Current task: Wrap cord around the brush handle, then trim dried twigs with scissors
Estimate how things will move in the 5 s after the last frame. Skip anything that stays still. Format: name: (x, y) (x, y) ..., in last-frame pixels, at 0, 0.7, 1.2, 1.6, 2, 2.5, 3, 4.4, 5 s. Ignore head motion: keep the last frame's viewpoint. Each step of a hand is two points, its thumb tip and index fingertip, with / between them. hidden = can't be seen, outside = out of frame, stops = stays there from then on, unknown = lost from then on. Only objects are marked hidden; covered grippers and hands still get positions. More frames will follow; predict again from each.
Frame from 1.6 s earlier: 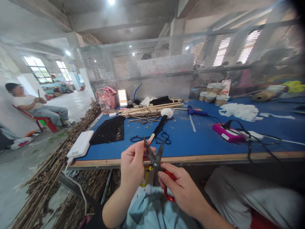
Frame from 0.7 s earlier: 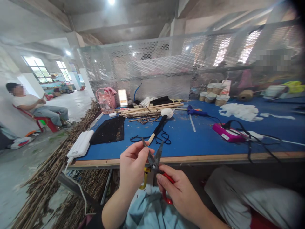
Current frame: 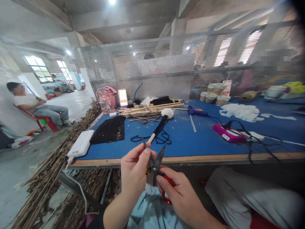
scissors with red and yellow handles: (155, 170) (153, 171) (168, 160) (203, 138) (216, 131) (214, 131) stops
black-wrapped brush with round white head: (160, 126) (160, 126) (160, 126) (160, 126) (160, 126) (160, 126) (160, 126) (141, 99) (148, 103)
black cord: (161, 139) (161, 139) (161, 139) (161, 139) (161, 139) (161, 139) (161, 139) (166, 125) (171, 123)
left hand: (148, 148)/(150, 144) (133, 142)/(139, 141) (152, 158)/(150, 148) (153, 163)/(158, 163) (151, 180)/(153, 180) (135, 176)/(137, 171) (119, 130)/(117, 128) (137, 111)/(143, 112) (144, 117)/(147, 116)
right hand: (157, 176)/(158, 187) (155, 176)/(158, 188) (166, 160)/(162, 157) (198, 137)/(197, 131) (213, 126)/(213, 128) (177, 123)/(177, 125) (160, 117)/(163, 121) (159, 110)/(159, 115) (146, 118)/(144, 122)

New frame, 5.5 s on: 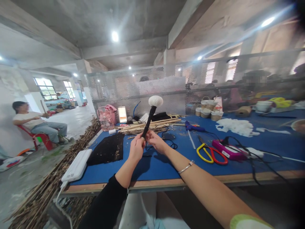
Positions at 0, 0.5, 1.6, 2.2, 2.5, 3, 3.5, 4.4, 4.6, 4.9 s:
black-wrapped brush with round white head: (148, 123) (143, 121) (147, 124) (149, 126) (147, 125) (144, 127) (141, 131) (147, 131) (146, 132) (143, 130)
left hand: (143, 139)/(148, 134) (142, 138)/(141, 133) (143, 137)/(141, 136) (143, 139)/(143, 138) (142, 137)/(141, 137) (144, 139)/(147, 145) (150, 153)/(149, 150) (151, 156)/(149, 152) stops
right hand: (149, 143)/(144, 134) (146, 134)/(152, 141) (148, 136)/(155, 142) (147, 131)/(145, 137) (144, 135)/(146, 141) (144, 139)/(144, 141) (144, 149)/(142, 149) (145, 152)/(145, 150) stops

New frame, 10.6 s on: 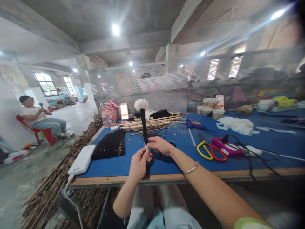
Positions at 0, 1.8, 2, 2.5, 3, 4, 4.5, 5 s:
black-wrapped brush with round white head: (144, 128) (149, 127) (149, 127) (147, 126) (148, 126) stops
left hand: (150, 150)/(152, 148) (153, 150)/(152, 147) (155, 151)/(153, 146) stops

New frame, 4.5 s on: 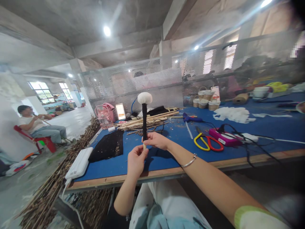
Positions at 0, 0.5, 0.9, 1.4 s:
left hand: (148, 148)/(147, 146) (149, 149)/(145, 147) (147, 147)/(147, 145) (147, 129)/(146, 128)

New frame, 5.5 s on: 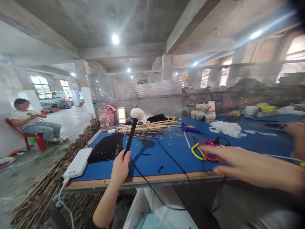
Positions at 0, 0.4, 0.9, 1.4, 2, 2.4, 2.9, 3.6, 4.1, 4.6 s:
black-wrapped brush with round white head: (131, 139) (148, 136) (147, 139) (147, 137) (148, 136) (154, 139) (153, 138) (138, 149) (129, 156) (130, 157)
black cord: (155, 192) (154, 192) (159, 190) (159, 187) (164, 187) (165, 188) (166, 188) (170, 183) (175, 184) (177, 177)
left hand: (130, 152)/(131, 154) (145, 148)/(146, 149) (139, 146)/(144, 150) (139, 148)/(146, 147) (152, 160)/(152, 157) (154, 164)/(153, 162) (152, 160)/(154, 160) (150, 149)/(148, 147) (147, 154)/(144, 153) (150, 154)/(147, 156)
right hand: (210, 167)/(203, 156) (159, 156)/(156, 150) (144, 155)/(146, 156) (144, 156)/(140, 155) (149, 155)/(147, 154) (149, 157)/(147, 156) (149, 157)/(148, 157) (158, 152)/(157, 158) (154, 156)/(150, 159) (156, 150)/(154, 154)

